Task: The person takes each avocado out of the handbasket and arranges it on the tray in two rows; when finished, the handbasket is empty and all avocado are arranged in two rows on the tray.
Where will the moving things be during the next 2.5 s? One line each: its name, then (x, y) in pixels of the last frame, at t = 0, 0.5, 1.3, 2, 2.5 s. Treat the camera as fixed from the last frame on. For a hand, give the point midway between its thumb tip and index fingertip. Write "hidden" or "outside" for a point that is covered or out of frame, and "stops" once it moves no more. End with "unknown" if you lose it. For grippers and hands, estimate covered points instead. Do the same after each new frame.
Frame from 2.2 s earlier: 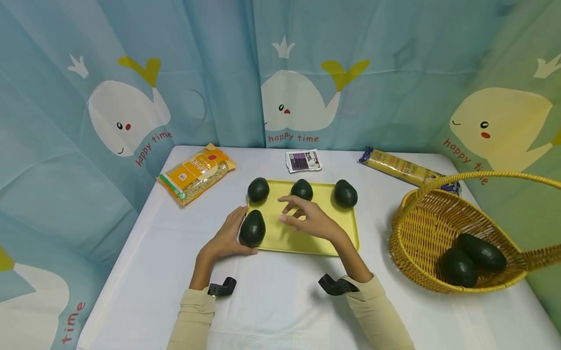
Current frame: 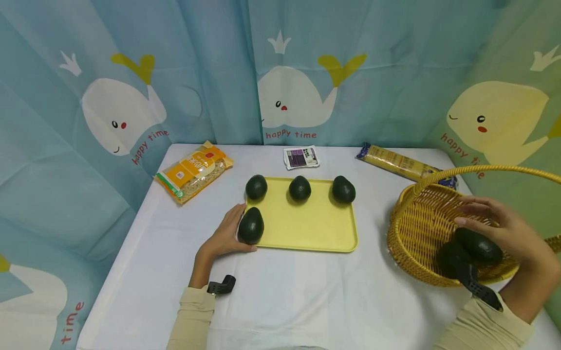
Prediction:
dark green avocado: (479, 245) (479, 245) (478, 246) (473, 246) (459, 243)
right hand: (469, 211) (475, 214) (480, 222) (471, 231) (464, 235)

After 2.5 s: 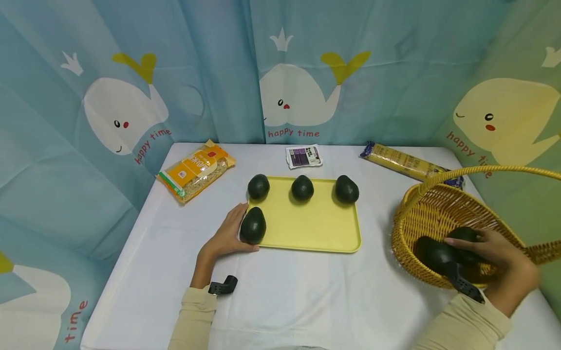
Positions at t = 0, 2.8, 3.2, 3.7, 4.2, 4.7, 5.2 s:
dark green avocado: (465, 245) hidden (444, 229) (415, 231) (365, 227) (327, 225) (308, 226)

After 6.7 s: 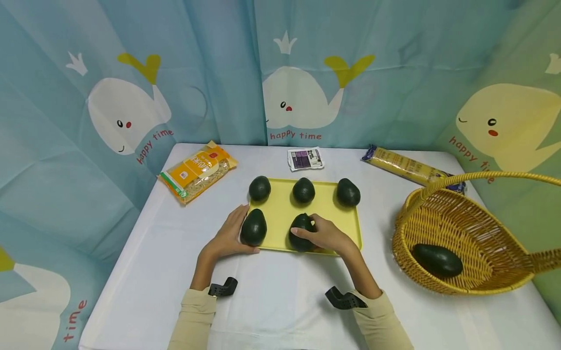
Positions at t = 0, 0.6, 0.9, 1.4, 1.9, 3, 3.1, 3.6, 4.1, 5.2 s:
right hand: (310, 225) (309, 226) (312, 223) (313, 223) (314, 222) (360, 225) (370, 228) (424, 228) (442, 225) (445, 243)

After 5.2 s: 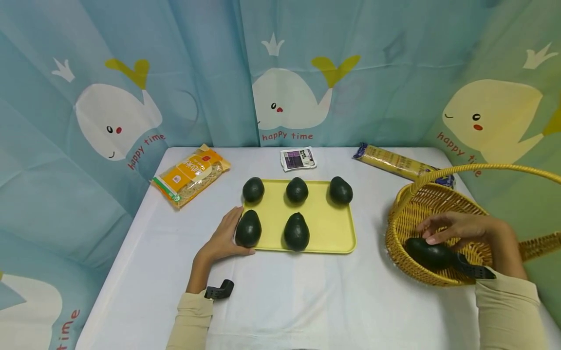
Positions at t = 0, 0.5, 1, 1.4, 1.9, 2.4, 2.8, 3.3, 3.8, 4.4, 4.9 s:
dark green avocado: (429, 254) (429, 254) (426, 252) (428, 251) (425, 240) (422, 229) (419, 225) (418, 227) (403, 230) (360, 230) (345, 229)
right hand: (435, 236) (435, 242) (435, 245) (435, 243) (433, 233) (434, 224) (435, 219) (435, 218) (420, 219) (376, 226) (357, 227)

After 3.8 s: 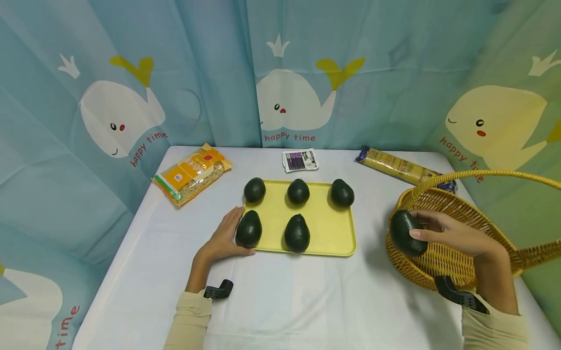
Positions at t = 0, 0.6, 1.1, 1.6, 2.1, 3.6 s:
dark green avocado: (408, 233) (367, 234) (351, 233) stops
right hand: (422, 223) (378, 229) (358, 230) (357, 233) (356, 233) (359, 226)

